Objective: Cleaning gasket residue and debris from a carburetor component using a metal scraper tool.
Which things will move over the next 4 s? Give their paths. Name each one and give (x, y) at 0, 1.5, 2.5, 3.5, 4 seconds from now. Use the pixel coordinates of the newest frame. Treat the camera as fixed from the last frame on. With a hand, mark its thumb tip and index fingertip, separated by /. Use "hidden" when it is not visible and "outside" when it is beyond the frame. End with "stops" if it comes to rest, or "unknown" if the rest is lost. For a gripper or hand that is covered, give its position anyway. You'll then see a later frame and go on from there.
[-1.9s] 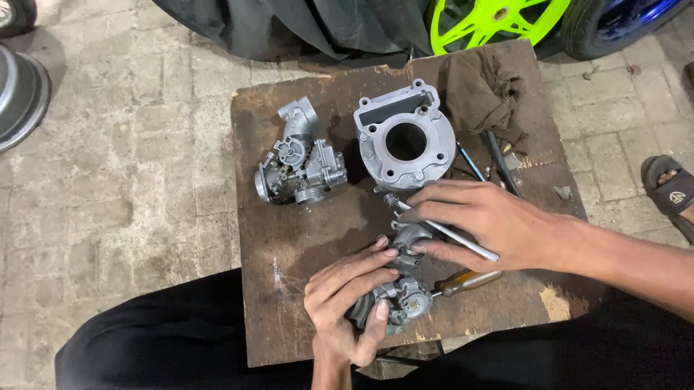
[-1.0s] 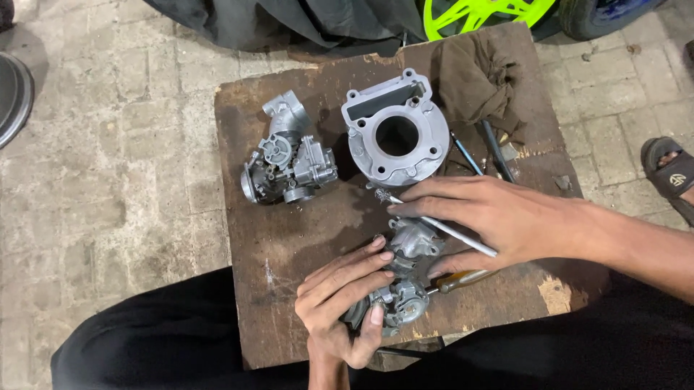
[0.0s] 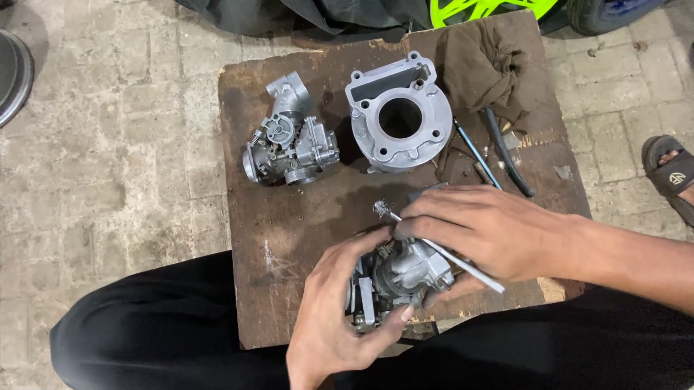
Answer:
carburetor with dark intake elbow: (395, 284) (391, 272) (391, 271) (405, 250) (367, 241)
small brush with thin silver handle: (442, 251) (433, 226) (435, 225) (466, 200) (465, 204)
screwdriver with amber handle: (454, 266) (454, 266) (454, 266) (454, 266) (481, 248)
left hand: (410, 308)/(386, 233) (371, 250)/(386, 222) (384, 260)/(388, 228) (384, 217)/(388, 215) (357, 211)/(363, 214)
right hand: (425, 310)/(403, 233) (418, 282)/(395, 213) (416, 283)/(399, 229) (457, 301)/(466, 243) (483, 262)/(488, 273)

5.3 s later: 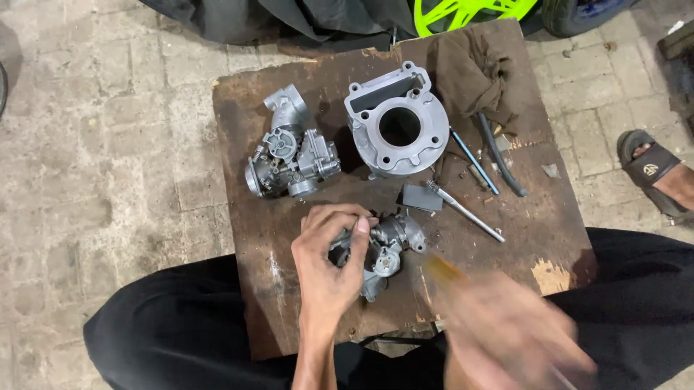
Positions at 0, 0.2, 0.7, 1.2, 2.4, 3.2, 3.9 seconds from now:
carburetor with dark intake elbow: (378, 251) (380, 250) (379, 250) (388, 253) (368, 278) (375, 287) (374, 278)
screwdriver with amber handle: (461, 287) (458, 288) (501, 292) (486, 236) (465, 212) stops
left hand: (364, 223)/(373, 231) (366, 225)/(372, 229) (363, 220)/(368, 224) (372, 226)/(379, 234) (338, 278)/(355, 272) (351, 291)/(357, 282) (353, 284)/(359, 273)
right hand: (544, 357)/(554, 372) (594, 385)/(517, 370) (613, 347)/(515, 349) (598, 238)/(511, 235) (409, 234)/(403, 259) (414, 249)/(411, 235) (417, 242)/(395, 250)

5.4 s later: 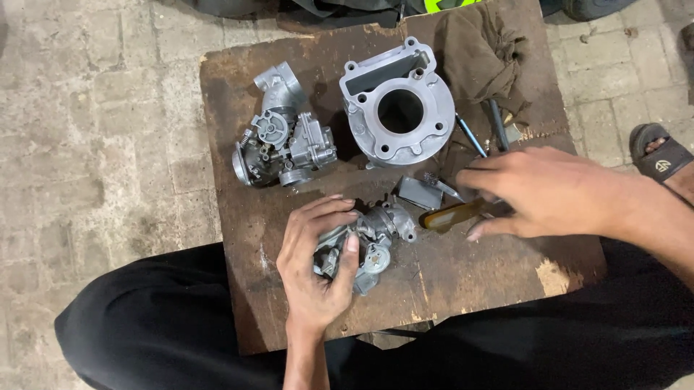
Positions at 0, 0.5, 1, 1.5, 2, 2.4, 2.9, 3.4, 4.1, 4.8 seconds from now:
carburetor with dark intake elbow: (365, 245) (365, 246) (368, 245) (359, 251) (354, 256) (356, 268) (374, 264) (371, 257) (378, 253) (381, 257)
small brush with thin silver handle: (449, 190) (449, 190) (449, 190) (460, 197) (471, 185) (491, 155) (496, 207) (478, 219) (472, 263) (481, 248)
screwdriver with amber handle: (464, 211) (473, 207) (472, 169) (459, 173) stops
left hand: (355, 236)/(354, 220) (354, 239)/(353, 222) (355, 237)/(353, 222) (322, 292)/(353, 224) (289, 305)/(352, 225) (292, 317)/(349, 226) (364, 249)/(354, 232) (354, 253)/(350, 230) (369, 250)/(355, 229) (373, 256)/(361, 237)
right hand: (471, 242)/(452, 180) (482, 227)/(461, 187) (469, 186)/(479, 151) (483, 217)/(482, 198) (470, 205)/(474, 186) (475, 176)/(486, 165) (444, 220)/(473, 211) (448, 232)/(445, 233) (432, 268)/(435, 264) (441, 257)/(444, 257)

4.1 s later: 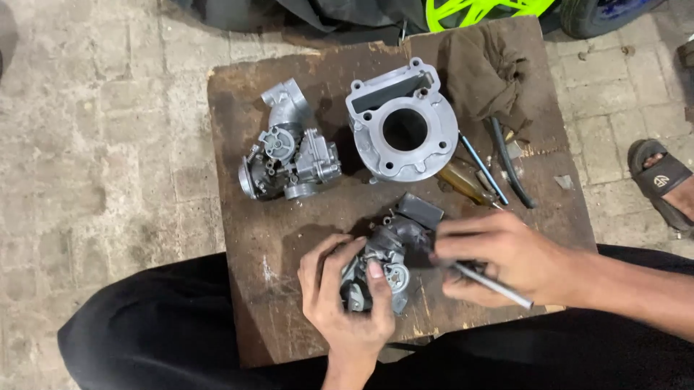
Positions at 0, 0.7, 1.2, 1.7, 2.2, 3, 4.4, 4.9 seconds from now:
carburetor with dark intake elbow: (384, 268) (388, 271) (384, 270) (378, 272) (378, 273) (378, 273) (374, 275) (372, 277)
small brush with thin silver handle: (477, 277) (495, 277) (497, 267) (483, 262) (484, 298) (482, 305) (451, 282) (432, 290)
left hand: (375, 265)/(361, 243) (380, 271)/(368, 251) (361, 276)/(360, 242) (347, 302)/(358, 245) (345, 306)/(354, 245) (342, 306)/(357, 245) (340, 312)/(355, 247) (325, 325)/(357, 246)
right hand: (438, 282)/(440, 278) (446, 271)/(449, 272) (445, 259)/(430, 249) (444, 252)/(430, 232) (435, 286)/(424, 264) (439, 296)/(427, 275) (424, 262)/(419, 255) (419, 264)/(418, 266)

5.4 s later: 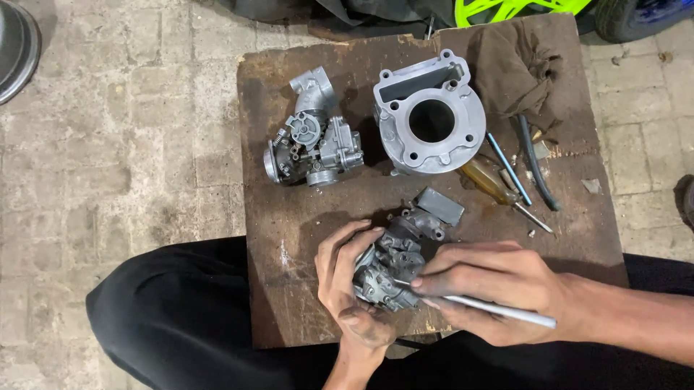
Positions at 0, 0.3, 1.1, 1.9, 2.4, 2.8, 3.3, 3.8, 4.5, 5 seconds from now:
small brush with thin silver handle: (472, 302) (458, 311) (463, 350) (450, 344) (454, 347) (468, 294) (456, 320) (450, 343) (450, 347) (435, 345)
left hand: (343, 323)/(378, 233) (338, 338)/(379, 232) (336, 286)/(364, 215) (317, 249)/(371, 226) (318, 247)/(374, 229) (322, 248)/(374, 229) (322, 247)/(372, 227) (322, 240)/(371, 229) stops
right hand: (432, 306)/(420, 285) (416, 306)/(423, 304) (424, 340)/(439, 342) (416, 339)/(433, 335) (419, 338)/(431, 344) (425, 302)/(416, 279) (418, 325)/(409, 317) (410, 336)/(421, 344) (415, 346)/(420, 336) (405, 339)/(410, 337)

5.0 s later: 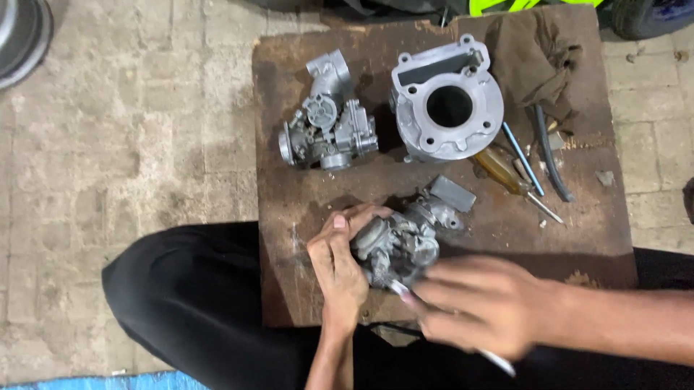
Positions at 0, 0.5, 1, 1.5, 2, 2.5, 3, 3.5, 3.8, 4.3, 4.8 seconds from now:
small brush with thin silver handle: (445, 323) (444, 328) (459, 349) (474, 329) (465, 307) (465, 309) (476, 302) (472, 312) (483, 299) (457, 292) (476, 254)
right hand: (415, 317)/(419, 315) (411, 327)/(424, 324) (416, 344)/(428, 341) (437, 309)/(451, 329) (422, 302)/(432, 296) (425, 298)/(438, 309) (434, 294)/(431, 297) (431, 308)/(441, 316) (436, 297)/(451, 307) (426, 280)/(415, 278) (448, 264)/(439, 243)

